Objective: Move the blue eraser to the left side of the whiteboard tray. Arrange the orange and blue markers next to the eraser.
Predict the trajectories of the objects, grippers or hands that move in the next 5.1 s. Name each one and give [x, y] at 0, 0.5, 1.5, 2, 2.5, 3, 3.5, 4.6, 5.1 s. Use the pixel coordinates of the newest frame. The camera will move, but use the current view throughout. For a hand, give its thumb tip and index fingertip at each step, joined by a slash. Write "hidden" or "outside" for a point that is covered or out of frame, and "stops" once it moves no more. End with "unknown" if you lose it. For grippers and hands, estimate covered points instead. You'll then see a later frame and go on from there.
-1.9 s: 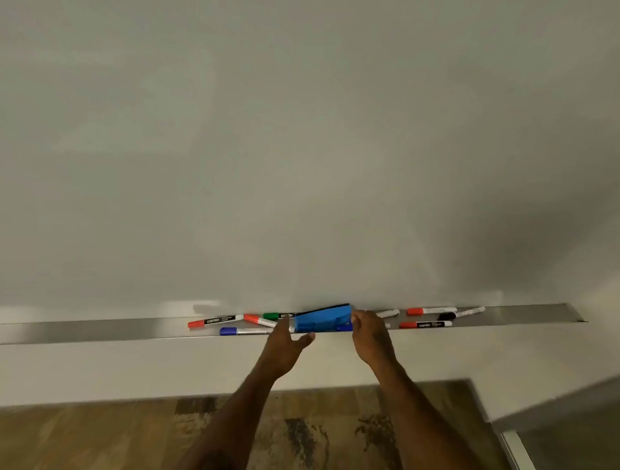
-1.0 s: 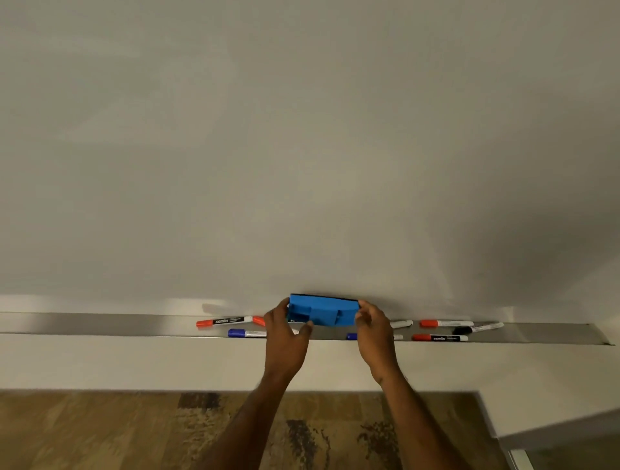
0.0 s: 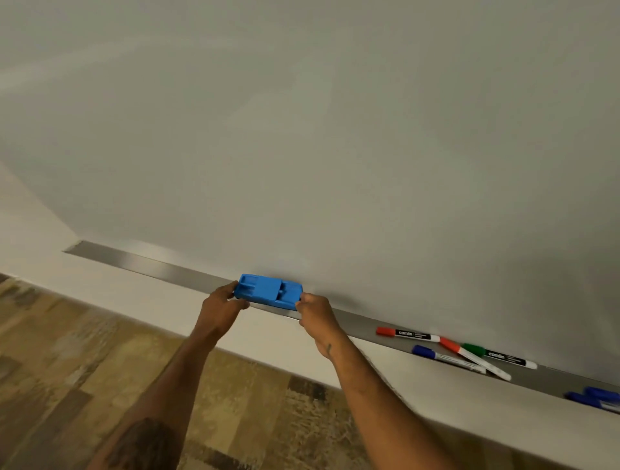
orange-capped marker: [407, 334] [407, 334] [425, 342] [407, 349] [344, 346] [288, 341] [329, 319] [344, 317] [341, 316]
orange-capped marker: [475, 359] [475, 359] [475, 359] [498, 374] [397, 327] [344, 312] [351, 312] [347, 312] [342, 311]
blue-capped marker: [449, 360] [449, 360] [449, 360] [454, 361] [360, 351] [311, 345] [357, 325] [344, 324] [341, 324]
left hand: [244, 304]/[241, 283] [244, 311]/[246, 293] [456, 369]/[426, 338] [447, 363]/[444, 352] [350, 357]/[354, 342] [294, 357]/[303, 334] [329, 327]/[343, 316] [334, 329]/[323, 307] [331, 334]/[322, 315]
right hand: [300, 304]/[290, 302] [274, 307]/[274, 308] [489, 370]/[487, 355] [504, 375]/[498, 364] [407, 331]/[404, 327] [356, 329]/[353, 325] [370, 335]/[368, 324] [368, 333]/[369, 322] [373, 330]/[363, 324]

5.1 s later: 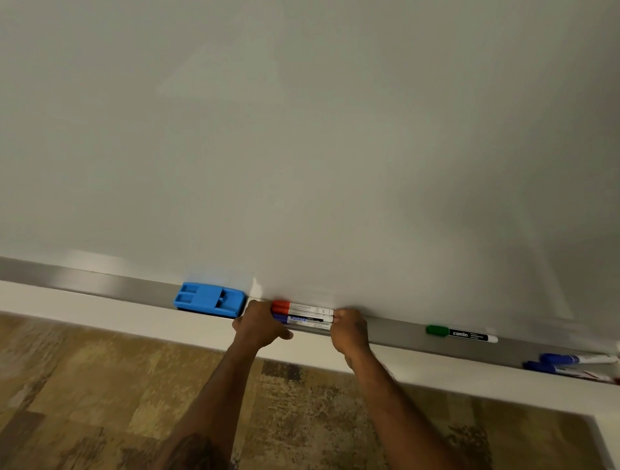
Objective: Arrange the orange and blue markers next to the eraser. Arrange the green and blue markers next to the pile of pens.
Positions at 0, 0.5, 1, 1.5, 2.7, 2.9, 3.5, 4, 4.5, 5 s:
green-capped marker: [461, 333] [461, 333] [465, 335] [449, 352] [321, 346] [329, 340] [375, 336] [388, 339] [383, 337] [382, 336]
blue-capped marker: [578, 359] [578, 359] [570, 358] [539, 366] [378, 330] [380, 325] [387, 323] [387, 323] [380, 320] [382, 320]
blue-capped marker: [568, 372] [568, 372] [568, 372] [546, 370] [379, 337] [381, 333] [389, 331] [389, 331] [381, 328] [383, 328]
left hand: [292, 335]/[282, 313] [369, 327]/[353, 305] [490, 364]/[478, 345] [447, 360]/[446, 352] [313, 355]/[314, 341] [321, 350]/[322, 338] [357, 349]/[366, 334] [370, 342]/[359, 320] [375, 344]/[353, 327] [424, 340]/[403, 312]
right hand: [337, 324]/[326, 318] [440, 338]/[431, 338] [580, 392]/[571, 357] [556, 376]/[546, 361] [390, 352]/[394, 320] [400, 344]/[393, 323] [415, 340]/[423, 332] [431, 339]/[418, 332] [420, 336]/[409, 335] [518, 354]/[507, 352]

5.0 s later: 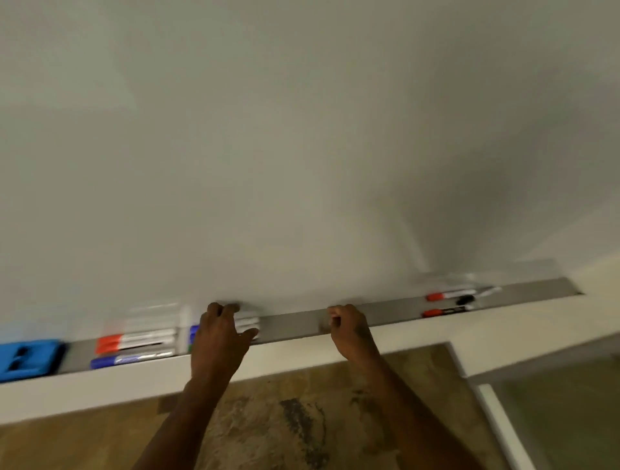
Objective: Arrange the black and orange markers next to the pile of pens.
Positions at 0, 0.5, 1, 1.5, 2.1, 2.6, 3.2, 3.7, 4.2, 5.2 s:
orange-capped marker: [451, 294] [448, 293] [432, 304] [409, 302] [251, 372] [258, 356] [255, 342] [298, 330] stops
orange-capped marker: [448, 311] [450, 310] [438, 311] [413, 306] [258, 377] [266, 361] [298, 325] stops
black-capped marker: [478, 296] [462, 299] [462, 305] [443, 293] [299, 315] [291, 317] [295, 315] stops
left hand: [256, 333]/[237, 312] [471, 321]/[457, 289] [448, 323]/[441, 303] [417, 307]/[414, 296] [256, 392]/[248, 354] [260, 373]/[255, 338] [247, 365]/[250, 334] [289, 339]/[293, 328] [283, 339]/[286, 319] [284, 354]/[257, 328]
right hand: [336, 319]/[330, 320] [508, 307]/[488, 289] [499, 311]/[491, 301] [470, 293]/[463, 288] [316, 314]/[314, 312] [295, 325]/[293, 318] [317, 327]/[315, 321] [326, 318]/[323, 314] [332, 324]/[331, 324] [336, 320]/[332, 321]

